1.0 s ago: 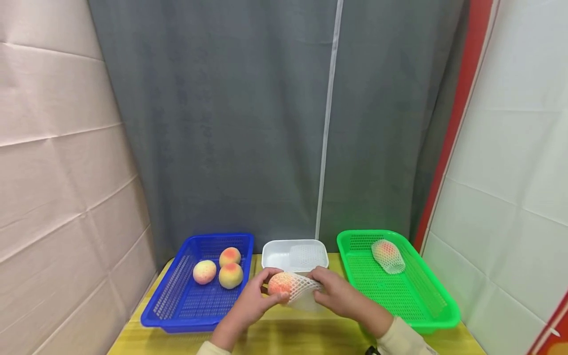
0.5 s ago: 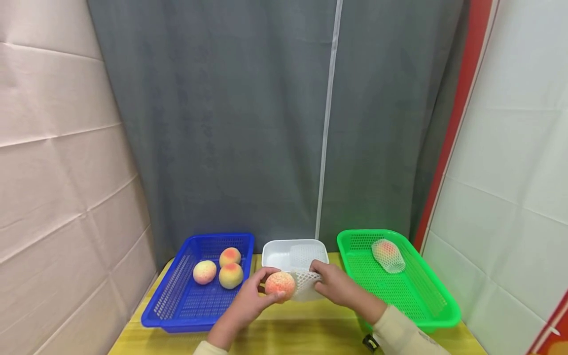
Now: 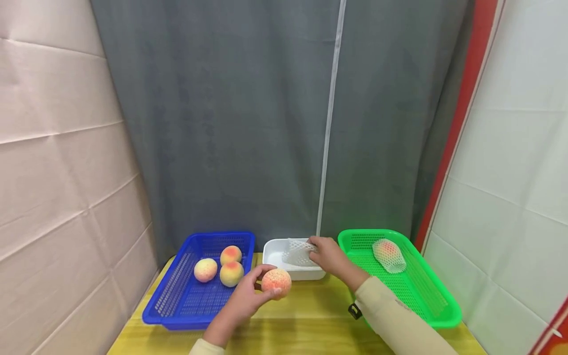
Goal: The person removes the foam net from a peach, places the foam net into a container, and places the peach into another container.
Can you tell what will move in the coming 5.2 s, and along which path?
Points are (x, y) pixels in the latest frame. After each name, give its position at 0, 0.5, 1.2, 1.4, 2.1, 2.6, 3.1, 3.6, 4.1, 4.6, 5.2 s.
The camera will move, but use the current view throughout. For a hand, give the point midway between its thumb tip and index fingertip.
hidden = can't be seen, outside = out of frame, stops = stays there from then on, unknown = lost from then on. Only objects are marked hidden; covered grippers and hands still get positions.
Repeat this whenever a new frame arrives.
mottled pink peach: (276, 283) (274, 283) (272, 281) (272, 281) (271, 280) (268, 280) (268, 280) (272, 282) (276, 287) (259, 285) (221, 273)
white foam net: (299, 252) (285, 237) (276, 243) (277, 247) (279, 255) (278, 256) (291, 254) stops
left hand: (278, 283) (276, 282) (275, 281) (274, 280) (272, 280) (270, 280) (270, 279) (274, 282) (279, 287) (262, 285) (223, 273)
right hand: (309, 255) (295, 241) (284, 248) (283, 254) (282, 269) (284, 269) (286, 258) (300, 272) (309, 292) (309, 298) (312, 300)

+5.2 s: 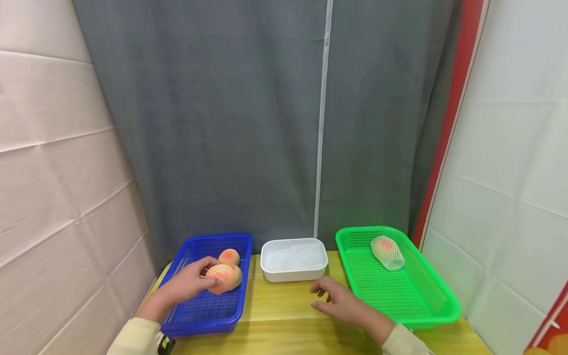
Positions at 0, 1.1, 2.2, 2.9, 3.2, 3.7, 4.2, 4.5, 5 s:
mottled pink peach: (219, 278) (203, 283) (205, 285) stops
left hand: (221, 278) (202, 280) (204, 285) (205, 282) (208, 273) (241, 270) (290, 308) (294, 314) (295, 305)

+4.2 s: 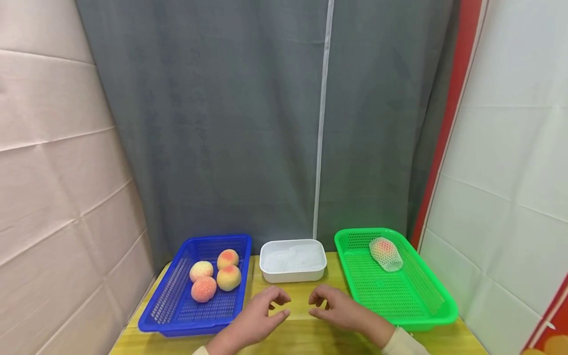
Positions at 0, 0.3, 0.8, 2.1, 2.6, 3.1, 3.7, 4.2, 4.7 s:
white foam net: (386, 254) (386, 254) (386, 254) (386, 254) (386, 254) (386, 254) (381, 252) (380, 252) (376, 250)
left hand: (289, 309) (293, 315) (294, 306) (366, 305) (382, 306) (386, 306) stops
right hand: (310, 312) (310, 313) (319, 301) (368, 279) (371, 275) (374, 265) (382, 245) (383, 243) (377, 248)

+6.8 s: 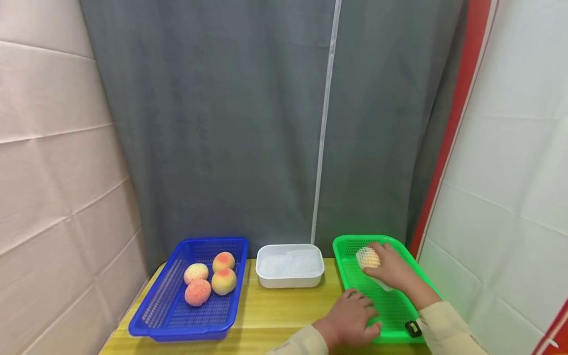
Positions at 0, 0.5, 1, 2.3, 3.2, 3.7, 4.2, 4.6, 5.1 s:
yellow peach with red blush: (370, 259) (361, 262) (337, 272) (290, 324) stops
white foam net: (370, 261) (361, 264) (336, 273) (288, 325) (290, 328) (295, 328) (295, 328) (293, 327) (290, 325)
left hand: (381, 322) (347, 294) (299, 283) (274, 298) (281, 305) (278, 309) stops
right hand: (365, 260) (355, 262) (328, 275) (286, 330) (283, 328) (302, 313) (301, 318) (292, 328) (291, 330)

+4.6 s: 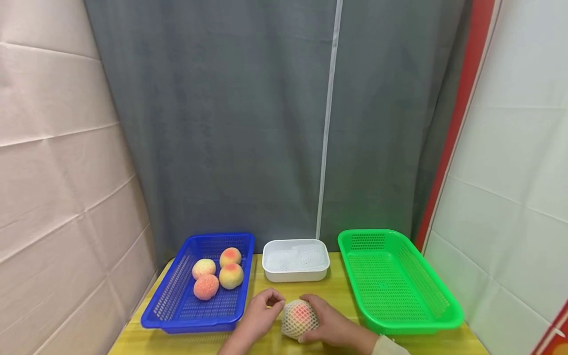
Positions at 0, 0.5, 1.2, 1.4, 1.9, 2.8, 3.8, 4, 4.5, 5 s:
yellow peach with red blush: (299, 318) (298, 316) (306, 286) (306, 282) (303, 283) (298, 287) (287, 287) stops
white foam net: (300, 319) (297, 318) (304, 288) (304, 284) (302, 285) (299, 288) (295, 288) (294, 287) (298, 289) (303, 291)
left hand: (284, 305) (285, 305) (274, 290) (273, 289) (283, 289) (288, 293) (284, 289) stops
right hand: (299, 321) (298, 323) (303, 293) (303, 288) (300, 288) (295, 293) (298, 291) (301, 293) (307, 295) (311, 295)

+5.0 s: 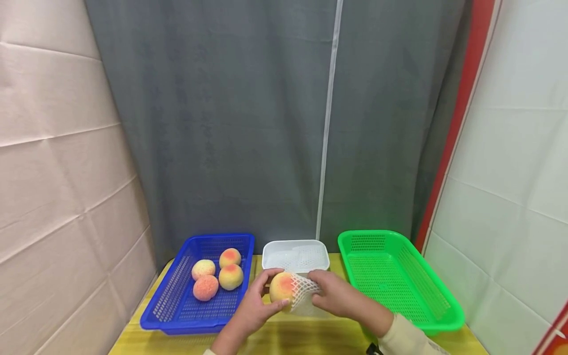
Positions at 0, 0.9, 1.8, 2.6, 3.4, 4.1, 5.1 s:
white foam net: (303, 292) (300, 258) (277, 234) (277, 248) (278, 257) (287, 258) (287, 258)
right hand: (311, 296) (311, 254) (290, 236) (284, 253) (283, 267) (289, 255) (307, 280)

